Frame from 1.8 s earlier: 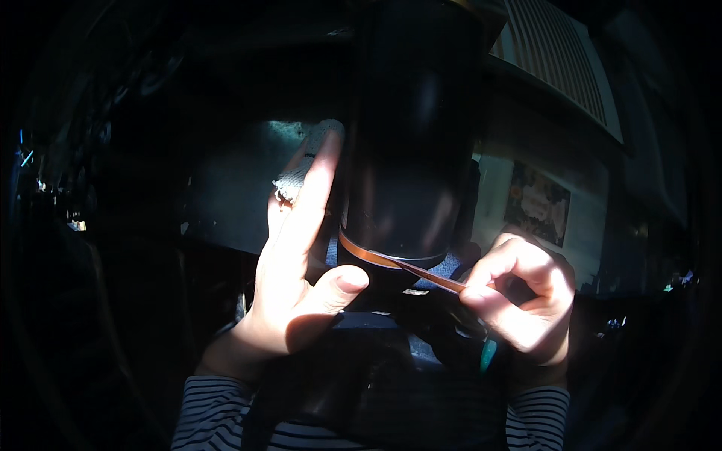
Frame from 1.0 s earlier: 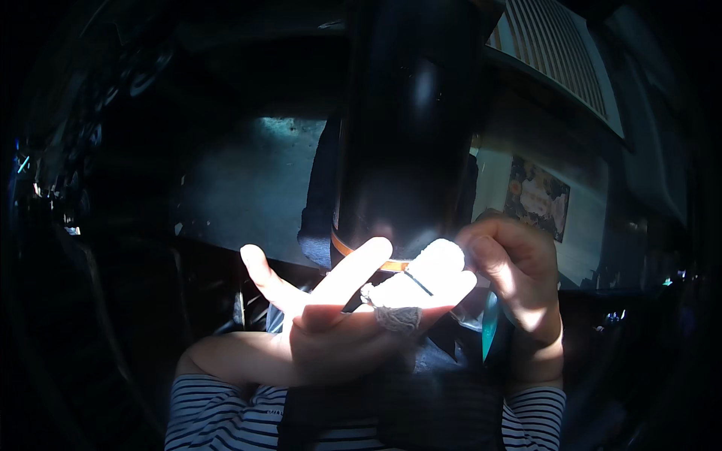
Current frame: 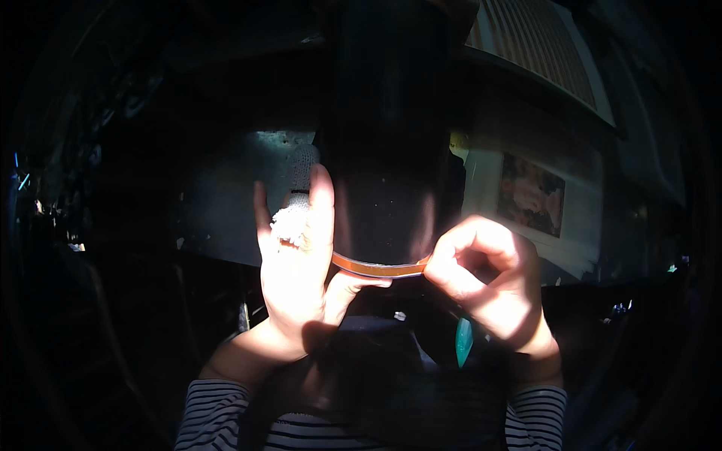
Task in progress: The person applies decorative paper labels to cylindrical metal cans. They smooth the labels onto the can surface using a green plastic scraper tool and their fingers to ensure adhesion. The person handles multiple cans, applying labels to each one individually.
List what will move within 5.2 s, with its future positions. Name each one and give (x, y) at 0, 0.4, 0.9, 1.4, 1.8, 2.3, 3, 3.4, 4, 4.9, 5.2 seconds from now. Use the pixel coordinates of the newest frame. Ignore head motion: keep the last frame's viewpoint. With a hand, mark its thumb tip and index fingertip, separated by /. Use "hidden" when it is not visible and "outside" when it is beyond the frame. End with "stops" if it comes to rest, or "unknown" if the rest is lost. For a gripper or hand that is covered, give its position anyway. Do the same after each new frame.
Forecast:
black cylindrical bottle: (388, 133) (380, 139) (373, 127) (366, 126) (375, 118) (376, 132) (367, 130) (357, 129) (365, 133) (389, 280) (523, 448)
gold trim strip: (381, 271) (352, 274) (349, 276) (346, 277) (381, 267) (369, 270) (360, 277) (346, 275) (355, 276) (353, 363) (496, 431)
green plastic scraper: (464, 341) (451, 362) (454, 325) (455, 289) (455, 261) (435, 285) (434, 281) (431, 284) (449, 278) (510, 257) outside
left hand: (384, 264)/(336, 177) (381, 294)/(400, 286) (388, 281)/(303, 124) (379, 274)/(302, 125) (371, 256)/(356, 140) (376, 253)/(324, 128) (401, 261)/(248, 130) (337, 210)/(302, 121) (336, 252)/(268, 170) (288, 376)/(313, 401) (386, 372)/(452, 338)
right hand: (431, 268)/(436, 267) (424, 282)/(434, 274) (415, 288)/(405, 265) (411, 292)/(401, 265) (474, 243)/(480, 221) (441, 258)/(452, 242) (443, 257)/(456, 241) (438, 260)/(450, 244) (452, 300)/(459, 284) (515, 177)/(512, 65) outside

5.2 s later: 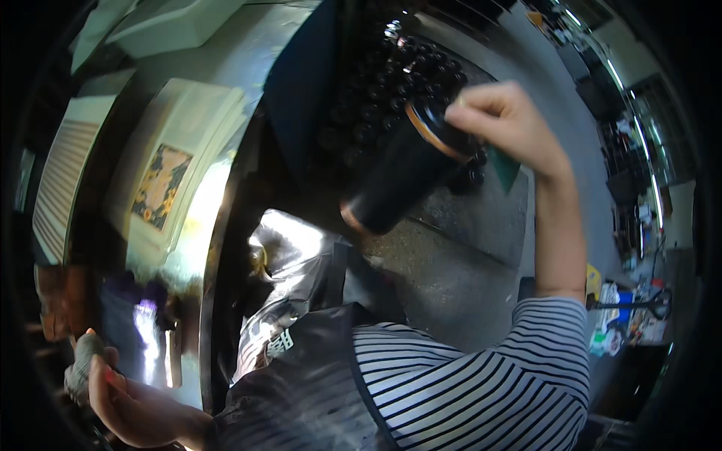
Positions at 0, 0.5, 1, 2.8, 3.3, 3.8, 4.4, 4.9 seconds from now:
black cylindrical bottle: (406, 169) (431, 176) (432, 158) hidden hidden hidden hidden hidden
green plastic scraper: (504, 167) (434, 195) (431, 176) (193, 265) (194, 138) (150, 163) (51, 251) (71, 291)
black cylindrical bottle: hidden hidden hidden (100, 362) (101, 339) (105, 332) (94, 319) (93, 316)
decorative printed label: (161, 186) (161, 186) (161, 186) (161, 186) (160, 176) (167, 141) (86, 268) (90, 334)
left hand: (103, 373)/(84, 347) (86, 283)/(75, 250) (151, 258)/(146, 235) (84, 394)/(73, 364) (71, 351)/(76, 341) (70, 344)/(78, 332) (85, 336)/(55, 341) (61, 340)/(68, 346)
right hand: (453, 121)/(472, 141) (438, 176)/(440, 179) (428, 153)/(426, 152) (168, 258)/(155, 264) (164, 156)/(149, 160) (144, 132)/(135, 121) (59, 239)/(56, 243) (57, 294)/(61, 288)

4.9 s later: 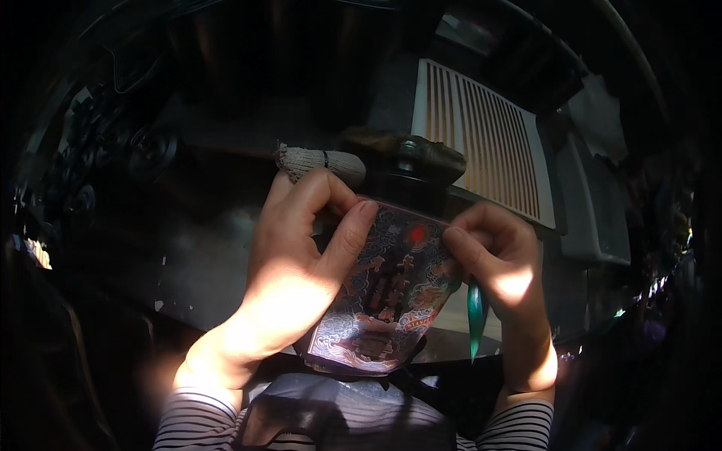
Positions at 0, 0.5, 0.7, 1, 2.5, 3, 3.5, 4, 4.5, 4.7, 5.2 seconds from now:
green plastic scraper: (476, 316) (464, 290) (448, 355) (429, 396) (427, 336) (433, 338) (439, 339) (444, 341) (497, 295) (501, 276) (373, 199)
black cylindrical bottle: (384, 271) (384, 271) (384, 271) (384, 271) (389, 263) (382, 265) (387, 266) (387, 269) (387, 272) (381, 272) (366, 280)
decorative printed label: (386, 286) (386, 270) (389, 265) (390, 265) (389, 270) (382, 271) (387, 269) (387, 272) (405, 276) (400, 277) (394, 283)
left hand: (374, 216)/(350, 213) (353, 197)/(341, 214) (345, 290)/(329, 285) (331, 339)/(327, 334) (374, 267)/(329, 180) (346, 335)/(336, 196) (347, 349)/(344, 215) (358, 332)/(337, 184) (357, 361)/(329, 258) (376, 370)/(338, 252) (316, 334)/(314, 268)
right hand: (449, 236)/(449, 237) (455, 205)/(450, 214) (433, 295)/(435, 296) (406, 343)/(410, 342) (413, 301)/(443, 205) (402, 348)/(443, 222) (396, 349)/(436, 231) (402, 334)/(443, 201) (534, 225)/(480, 218) (519, 251)/(511, 230) (421, 212)/(407, 176)

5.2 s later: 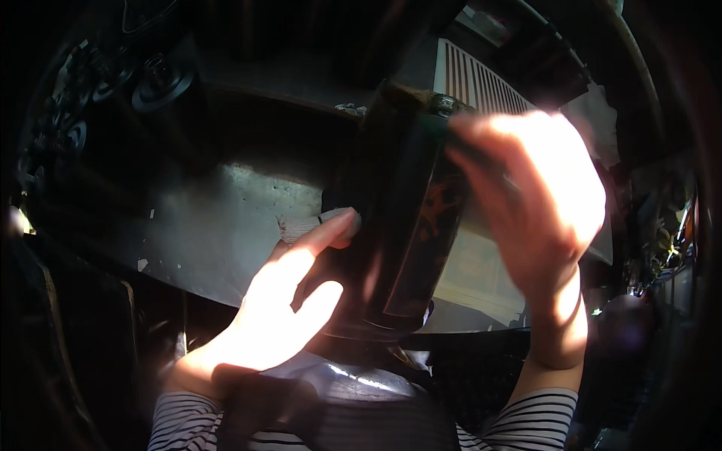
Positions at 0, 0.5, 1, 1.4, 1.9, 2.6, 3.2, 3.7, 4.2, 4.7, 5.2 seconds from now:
green plastic scraper: (434, 135) (402, 337) (386, 327) (413, 292) (535, 151) (477, 174) (432, 346) (460, 219) (479, 181) (395, 300) (408, 364)
black cylindrical bottle: (400, 228) (423, 225) (412, 219) (412, 217) (422, 227) (394, 220) (399, 224) (386, 223) (389, 221) (406, 219) (388, 224)
decorative printed label: (431, 231) (437, 231) (413, 216) (409, 211) (409, 222) (378, 221) (384, 225) (376, 227) (389, 227) (431, 205) (384, 224)
left hand: (339, 288)/(343, 214) (329, 307)/(342, 232) (364, 307)/(352, 214) (365, 307)/(346, 216) (379, 314)/(362, 219) (363, 300)/(337, 225) (362, 311)/(348, 234) (356, 300)/(334, 231) (349, 303)/(335, 225) (357, 321)/(334, 222) (341, 322)/(314, 207)
right hand: (476, 155)/(474, 115) (424, 336)/(424, 331) (419, 358)/(400, 341) (436, 311)/(433, 293) (531, 194)/(551, 170) (475, 236)/(484, 213) (457, 336)/(461, 319) (466, 221)/(477, 209) (473, 198)/(487, 186) (431, 269)/(419, 249) (431, 377)/(426, 363)

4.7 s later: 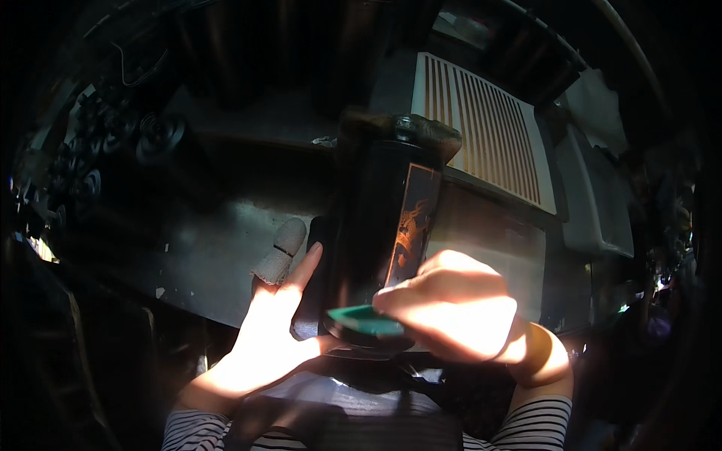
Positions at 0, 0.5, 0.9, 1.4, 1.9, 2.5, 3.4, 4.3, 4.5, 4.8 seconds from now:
green plastic scraper: (363, 321) (380, 382) (538, 268) (543, 300) (527, 372) (532, 353) (491, 233) stops
black cylindrical bottle: (381, 242) (364, 248) (392, 244) (387, 236) stops
decorative printed label: (413, 225) (371, 247) (360, 242) (397, 237) (397, 237) (397, 237) (397, 237) (397, 237) (397, 237) (415, 236)
gold trim strip: hidden hidden hidden (554, 210) (486, 327) (469, 303) (409, 171) (414, 174) (409, 172) (431, 177)
left hand: (346, 341)/(314, 249) (332, 341)/(296, 237) (359, 320)/(309, 216) (466, 341)/(469, 313) (486, 356)/(473, 355) (437, 305)/(432, 303) (369, 158)/(354, 161) (380, 145)/(358, 115) (371, 146)/(357, 118) (411, 231)/(404, 150)
right hand: (402, 291)/(383, 272) (407, 396)/(398, 382) (546, 228)/(543, 221) (544, 267)/(552, 260) (497, 332)/(484, 306) (492, 306)/(492, 295) (443, 178)/(454, 181) (445, 179)/(467, 185) stops

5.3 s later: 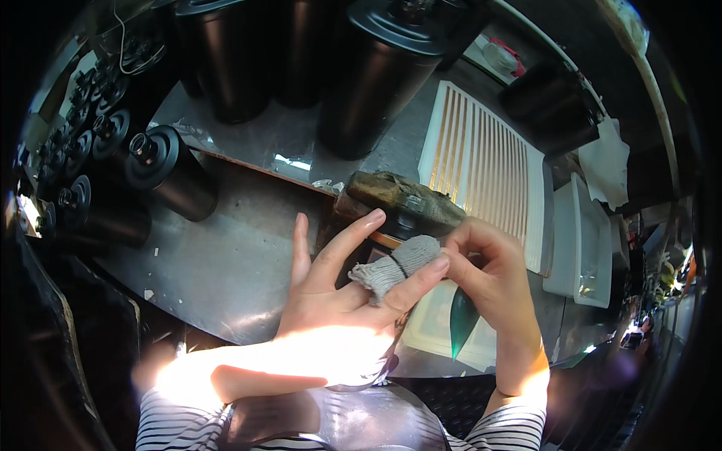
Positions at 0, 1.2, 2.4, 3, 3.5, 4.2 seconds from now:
green plastic scraper: (463, 320) (471, 326) (483, 316) (477, 326) (458, 326) (451, 326)
gold trim strip: (388, 241) (406, 241) (411, 239) (433, 252) (405, 235) (405, 241)
left hand: (391, 308)/(437, 265) (405, 321)/(350, 206) (391, 305)/(455, 275) (368, 308)/(424, 258) (404, 325)/(350, 203) (408, 332)/(368, 232)
right hand: (440, 253)/(449, 262) (453, 259)/(453, 263) (480, 249)/(466, 258) (470, 260)/(466, 263) (452, 250)/(451, 250) (444, 253)/(442, 255)

